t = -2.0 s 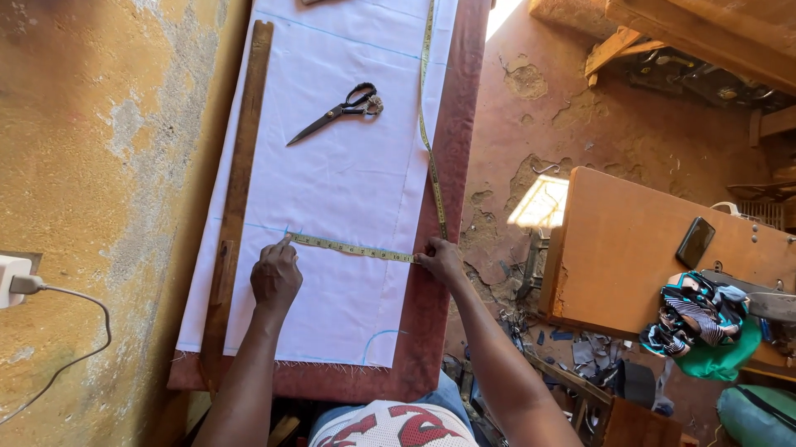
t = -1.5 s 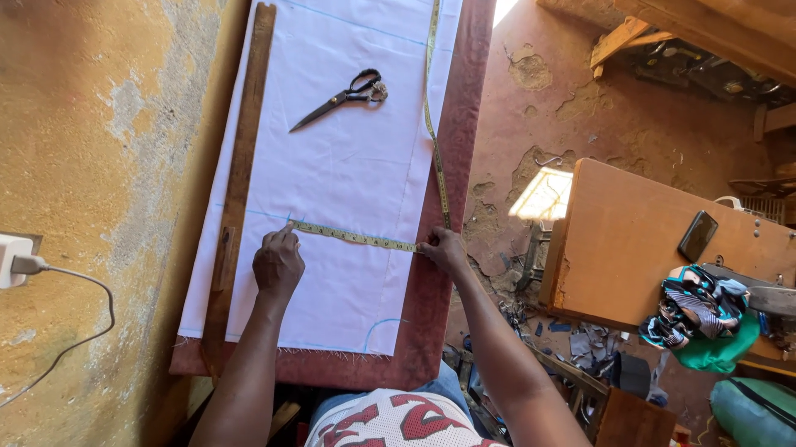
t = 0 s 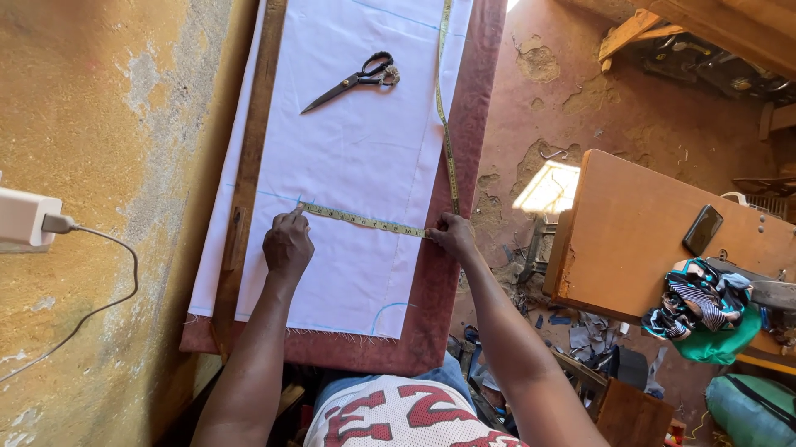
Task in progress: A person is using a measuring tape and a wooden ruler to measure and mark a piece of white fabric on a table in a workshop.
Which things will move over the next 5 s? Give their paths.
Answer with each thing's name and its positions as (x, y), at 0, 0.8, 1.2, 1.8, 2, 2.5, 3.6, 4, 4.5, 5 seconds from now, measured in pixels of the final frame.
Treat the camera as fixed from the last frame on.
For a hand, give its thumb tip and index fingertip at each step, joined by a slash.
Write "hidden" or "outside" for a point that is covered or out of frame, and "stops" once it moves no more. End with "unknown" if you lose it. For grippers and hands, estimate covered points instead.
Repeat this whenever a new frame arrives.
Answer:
yellow measuring tape: (449, 149) (445, 165) (440, 161) (445, 147) (441, 150) (453, 146) (446, 141) stops
left hand: (307, 230)/(307, 228) (295, 231)/(302, 222) (314, 231)/(322, 217) (310, 232)/(309, 231) (315, 242)/(314, 242) (322, 357)/(320, 354) (330, 224)/(329, 224) (333, 223)/(333, 223) (321, 215)/(323, 214) (315, 212)/(319, 199)

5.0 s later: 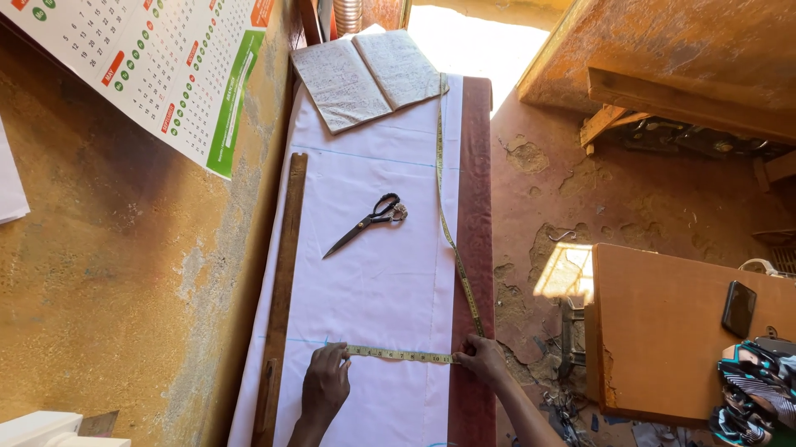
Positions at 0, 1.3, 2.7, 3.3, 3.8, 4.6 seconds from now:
yellow measuring tape: (461, 273) (469, 341) (469, 352) stops
left hand: (344, 364)/(347, 349) outside outside outside outside outside
right hand: (455, 358)/(467, 357) outside outside outside outside outside

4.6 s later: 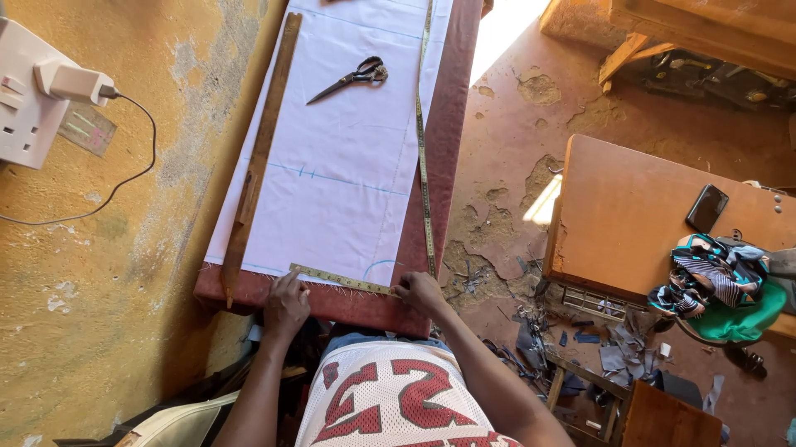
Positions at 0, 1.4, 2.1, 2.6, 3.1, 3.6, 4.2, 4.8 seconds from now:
left hand: (306, 293)/(304, 291) (308, 294)/(305, 293) (309, 295)/(306, 294) (309, 297)/(307, 294) (310, 296)/(307, 293) (290, 279)/(289, 276) (297, 273)/(295, 272) (293, 269)/(288, 277)
right hand: (392, 287)/(400, 290) (393, 286)/(404, 288) (393, 286)/(405, 288) (394, 285)/(405, 288) (352, 294)/(342, 287) (335, 297)/(304, 278) stops

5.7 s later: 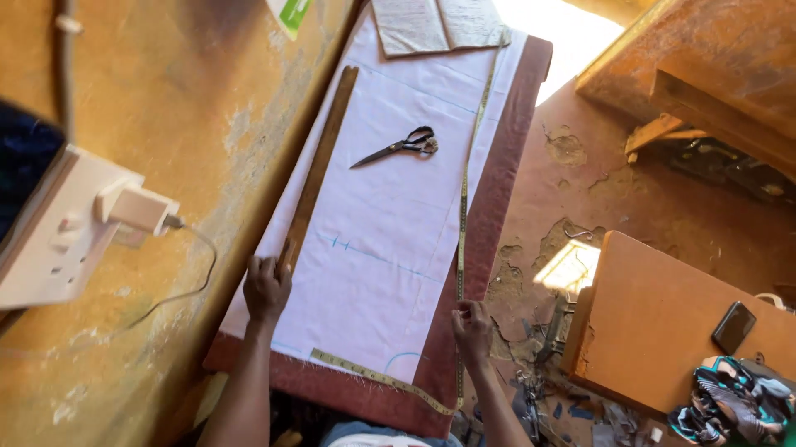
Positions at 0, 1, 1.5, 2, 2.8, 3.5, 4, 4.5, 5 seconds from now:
yellow measuring tape: (461, 242) (469, 255) (458, 248) (421, 252) stops
long wooden ruler: (316, 178) (368, 228) (363, 241) (337, 261) (311, 254) (351, 263) (343, 288) (339, 280) (335, 281)
black-handled scissors: (399, 147) (399, 147) (399, 147) (399, 147) (374, 132) (441, 179) (434, 190) stops
left hand: (284, 270)/(278, 275) (319, 301)/(313, 300) (323, 329)/(316, 329) (303, 372)/(295, 372) (286, 370)/(289, 367) (311, 370)/(305, 369) (264, 389)/(267, 388) (279, 391)/(285, 391) (283, 391)/(288, 392)
right hand: (455, 314)/(458, 309) (455, 317)/(466, 311) (454, 311)/(462, 304) (382, 282)/(382, 272) (372, 166)/(379, 176) (435, 211)/(443, 228) (404, 240)/(409, 230) (353, 273)/(359, 240) (353, 273)/(359, 242)

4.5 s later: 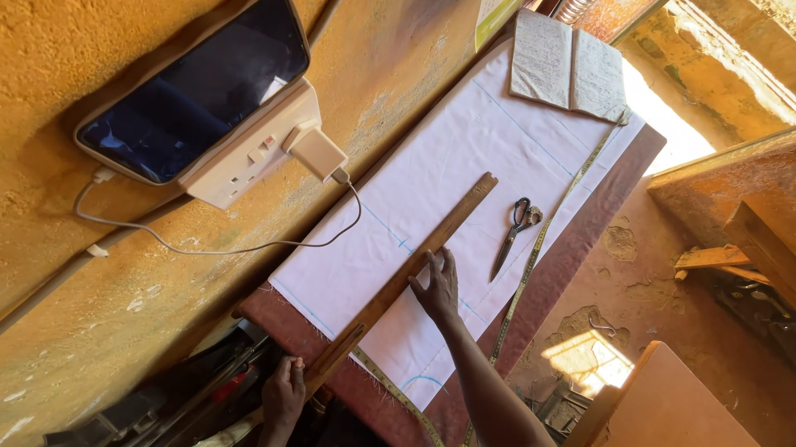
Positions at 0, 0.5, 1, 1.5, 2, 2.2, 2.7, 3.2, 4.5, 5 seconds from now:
yellow measuring tape: (522, 283) (522, 283) (522, 283) (506, 319) (504, 313) stops
right hand: (411, 278)/(428, 250) (411, 279)/(428, 252) (391, 324)/(402, 314) (380, 393)/(379, 394) (388, 352)/(396, 331) (396, 316)/(419, 283) (392, 311)/(413, 275) stops

